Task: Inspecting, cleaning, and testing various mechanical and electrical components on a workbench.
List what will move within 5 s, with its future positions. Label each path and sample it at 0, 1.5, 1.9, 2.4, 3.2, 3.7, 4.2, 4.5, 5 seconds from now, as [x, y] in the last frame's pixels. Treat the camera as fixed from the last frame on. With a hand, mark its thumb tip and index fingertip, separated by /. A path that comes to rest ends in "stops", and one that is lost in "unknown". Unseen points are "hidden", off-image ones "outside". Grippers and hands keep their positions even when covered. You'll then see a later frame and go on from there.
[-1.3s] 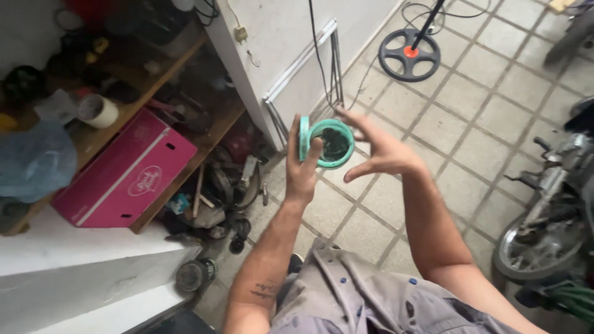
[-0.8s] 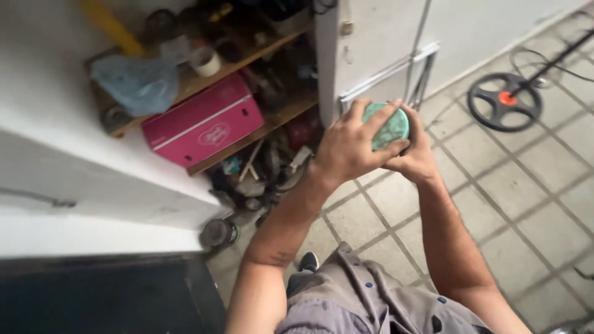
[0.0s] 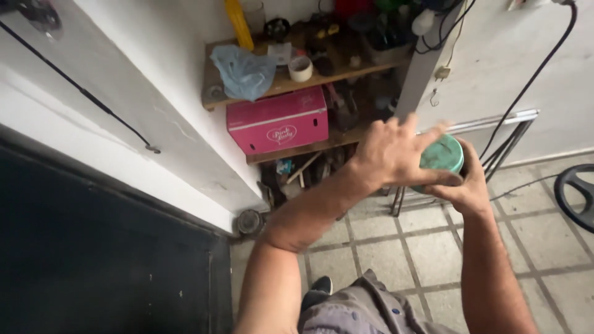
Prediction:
green grease jar: [436, 171] [299, 139] [247, 85] [215, 51] [211, 62] [209, 67] stops
green jar lid: [441, 156] [288, 119] [238, 66] [209, 43] [206, 54] [205, 59] stops
light blue plastic bag: [244, 71] [244, 71] [244, 71] [244, 71] [262, 76] [247, 57] [251, 69] stops
left hand: [454, 180]/[447, 124] [291, 139]/[301, 102] [253, 74]/[238, 51] [221, 55]/[205, 35] [214, 60]/[214, 56] [217, 73]/[204, 62] [340, 190]/[336, 183] [450, 193]/[445, 180] [583, 233]/[582, 214]
right hand: [428, 189]/[445, 142] [303, 148]/[293, 114] [250, 103]/[240, 64] [215, 70]/[214, 36] [239, 76]/[239, 70] [223, 69]/[220, 57] [357, 173]/[357, 163] [476, 205]/[483, 188] outside

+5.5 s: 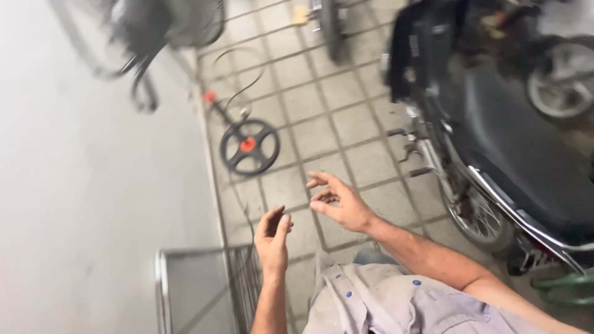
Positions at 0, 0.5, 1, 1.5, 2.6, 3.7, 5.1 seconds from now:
left hand: [286, 218]/[281, 208] [322, 76]/[313, 69] outside outside outside outside outside
right hand: [315, 205]/[311, 177] [343, 71]/[348, 54] outside outside outside outside outside

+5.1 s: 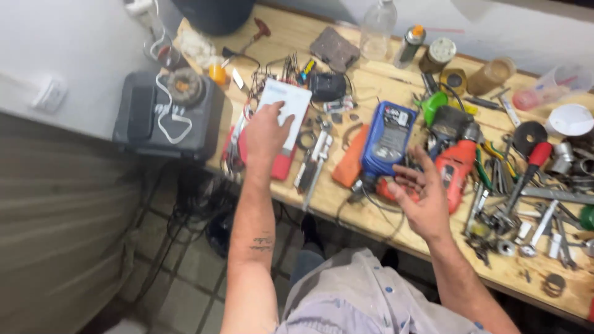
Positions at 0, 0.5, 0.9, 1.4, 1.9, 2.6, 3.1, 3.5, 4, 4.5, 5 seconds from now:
orange T-handle wrench: [251, 41] [248, 28] [252, 33] outside [294, 127] [322, 163] [320, 172] stops
dirty grey plastic case: [334, 49] [334, 49] [334, 49] [334, 49] [334, 49] [334, 49] [340, 42] [337, 45] [332, 59] [333, 162] [363, 161]
blue oil bottle: [388, 141] [388, 141] [388, 141] [388, 141] [388, 141] [388, 141] [388, 141] [388, 141] [381, 136] [386, 134] [422, 139]
left hand: [297, 121]/[288, 105] [257, 48]/[254, 33] [261, 41]/[263, 41] [278, 15]/[284, 5] [302, 158]/[307, 158] [319, 201]/[316, 192] [354, 61]/[333, 16] [351, 60]/[338, 25] [344, 79]/[342, 30] [334, 189]/[347, 142] [348, 191]/[380, 149]
right hand: [390, 186]/[422, 146] [344, 153]/[360, 131] [321, 132]/[333, 114] [316, 124]/[329, 107] [366, 124]/[366, 115] [338, 127]/[350, 112] [349, 120]/[362, 110] [354, 122]/[366, 113] [379, 126]/[382, 118] [355, 151]/[396, 126] [383, 154]/[419, 128]

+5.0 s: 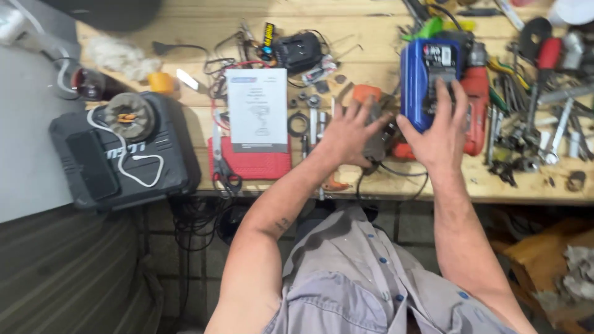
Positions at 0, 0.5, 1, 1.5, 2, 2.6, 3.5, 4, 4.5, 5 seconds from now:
dirty grey plastic case: [373, 132] [357, 132] stops
blue oil bottle: [431, 83] [416, 87] [408, 89] [406, 88] [406, 85] [405, 94] stops
white instruction manual: [258, 109] [258, 109] [258, 109] [258, 126] stops
red tester with tangled wires: [260, 45] [260, 45] [247, 50] [239, 73] stops
black battery charger: [299, 53] [299, 53] [299, 53] [299, 53] [299, 53] [299, 53] [316, 78] [323, 79] [317, 83] [317, 83]
left hand: [369, 170]/[392, 115] [287, 58]/[284, 32] [267, 38]/[263, 29] [248, 64]/[237, 67] [266, 45]/[271, 41] [273, 19]/[277, 11] [325, 51]/[328, 47] [329, 42]/[332, 41] [309, 60]/[308, 50] [257, 89]/[251, 80]
right hand: [399, 120]/[436, 81] [384, 122]/[418, 85] [378, 119]/[405, 89] [363, 109]/[387, 83] [357, 109]/[379, 83] [381, 130]/[394, 111] [431, 127]/[443, 107] [399, 121]/[408, 100] [362, 91]/[370, 73] [342, 92]/[349, 72]

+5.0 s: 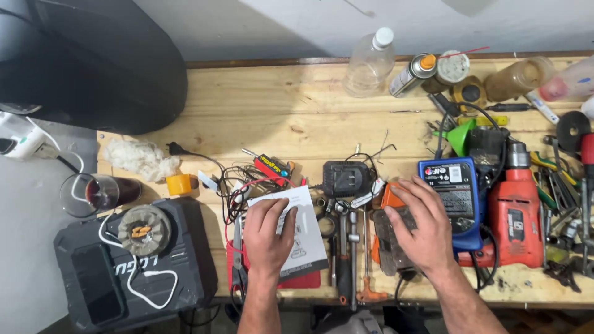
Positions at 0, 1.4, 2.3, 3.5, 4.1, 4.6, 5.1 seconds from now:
paintbrush with blue handle: [484, 156] [484, 156] [484, 156] [484, 156] [484, 156] [479, 168] [489, 164]
left hand: [293, 208]/[287, 200] [334, 122]/[334, 120] [314, 66]/[310, 53] [279, 201]/[268, 183] [474, 261]/[457, 219] [471, 277]/[453, 251] [459, 243]/[451, 221]
right hand: [387, 211]/[393, 188] [352, 144]/[356, 124] [354, 138]/[350, 117] [377, 153]/[380, 130] [547, 214]/[551, 194] [479, 148]/[484, 132] [485, 154]/[487, 135]

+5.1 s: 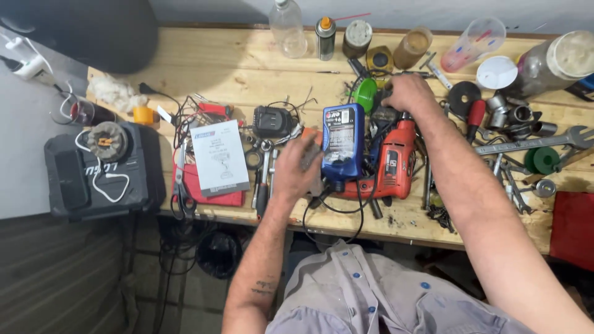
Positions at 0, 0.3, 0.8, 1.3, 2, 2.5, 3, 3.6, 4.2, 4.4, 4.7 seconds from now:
clear plastic bottle with white cap: [289, 29] [286, 27] [282, 40] [325, 73] [332, 79] stops
paintbrush with blue handle: [384, 113] [384, 108] [387, 110] [384, 111] [416, 75] [217, 58] [213, 32] [195, 44] [238, 20] [282, 44] [218, 22]
left hand: [323, 154]/[315, 134] [295, 51]/[265, 14] [280, 24]/outside [333, 69]/[333, 45] [327, 80]/[310, 43] [233, 65]/[234, 60] [222, 45]/[224, 45] [198, 55]/[204, 51] [237, 23]/[239, 19] [279, 47]/[287, 41] [215, 18]/[220, 23]
right hand: [380, 104]/[387, 90] [381, 101]/[382, 95] [380, 107]/[394, 95] [385, 111]/[383, 94] [439, 70]/[437, 46] [291, 113]/[293, 96] [263, 122]/[266, 109] [251, 110]/[260, 92] [239, 94]/[269, 86] [236, 94]/[270, 87] [236, 97]/[271, 87]

